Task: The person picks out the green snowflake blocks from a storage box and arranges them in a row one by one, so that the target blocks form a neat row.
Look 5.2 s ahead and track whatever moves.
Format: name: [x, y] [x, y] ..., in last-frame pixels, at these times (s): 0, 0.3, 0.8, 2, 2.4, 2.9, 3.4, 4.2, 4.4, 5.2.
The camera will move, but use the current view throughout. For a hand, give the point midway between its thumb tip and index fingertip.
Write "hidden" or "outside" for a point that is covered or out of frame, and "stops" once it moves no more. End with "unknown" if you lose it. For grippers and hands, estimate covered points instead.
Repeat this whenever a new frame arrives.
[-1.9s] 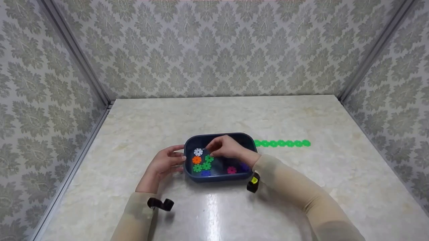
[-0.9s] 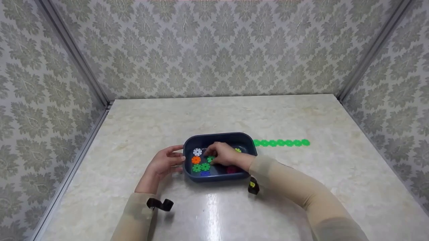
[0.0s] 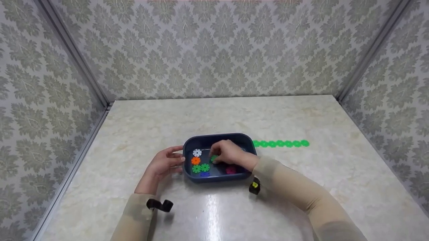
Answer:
green snowflake block: [214, 159] [218, 157] [229, 150] [263, 140] [275, 138] [289, 137] [302, 136] [314, 141] stops
right hand: [208, 159] [213, 155] [225, 148] [259, 138] [270, 135] [284, 133] [299, 132] [311, 137] stops

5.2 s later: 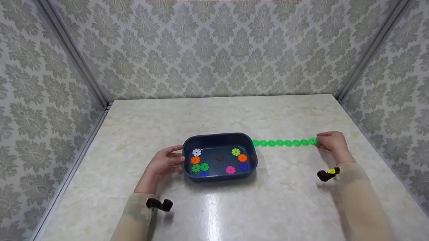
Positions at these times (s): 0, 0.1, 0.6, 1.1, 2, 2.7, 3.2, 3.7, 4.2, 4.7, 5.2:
right hand: [313, 135] [313, 135] [309, 133] [293, 126] [255, 129] [224, 139] [210, 150] [201, 159] [200, 165] stops

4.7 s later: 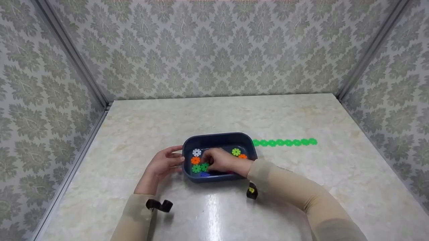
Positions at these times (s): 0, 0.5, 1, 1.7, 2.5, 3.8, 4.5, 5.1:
green snowflake block: [204, 167] [205, 168] [212, 162] [234, 148] [266, 139] [314, 135] [321, 139] [321, 140]
right hand: [201, 166] [202, 165] [209, 160] [230, 145] [263, 136] [310, 131] [320, 135] [320, 136]

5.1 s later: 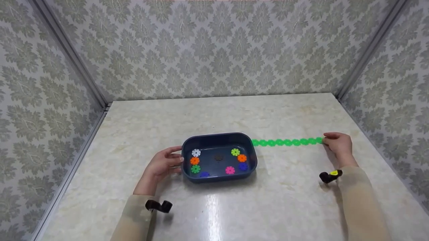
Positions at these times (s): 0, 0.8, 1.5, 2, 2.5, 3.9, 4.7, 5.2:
right hand: [319, 136] [319, 135] [306, 125] [285, 121] [264, 124] [203, 152] [192, 166] [198, 168]

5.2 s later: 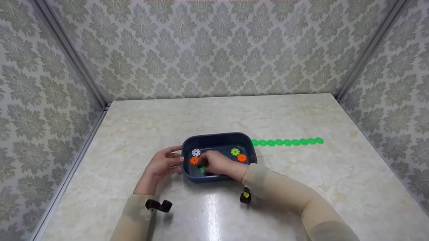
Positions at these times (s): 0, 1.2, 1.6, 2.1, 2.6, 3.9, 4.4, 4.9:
green snowflake block: [203, 169] [213, 165] [220, 156] [238, 144] [262, 131] [324, 129] [329, 137] [329, 140]
right hand: [198, 168] [209, 163] [218, 154] [235, 140] [260, 127] [321, 127] [325, 135] [326, 138]

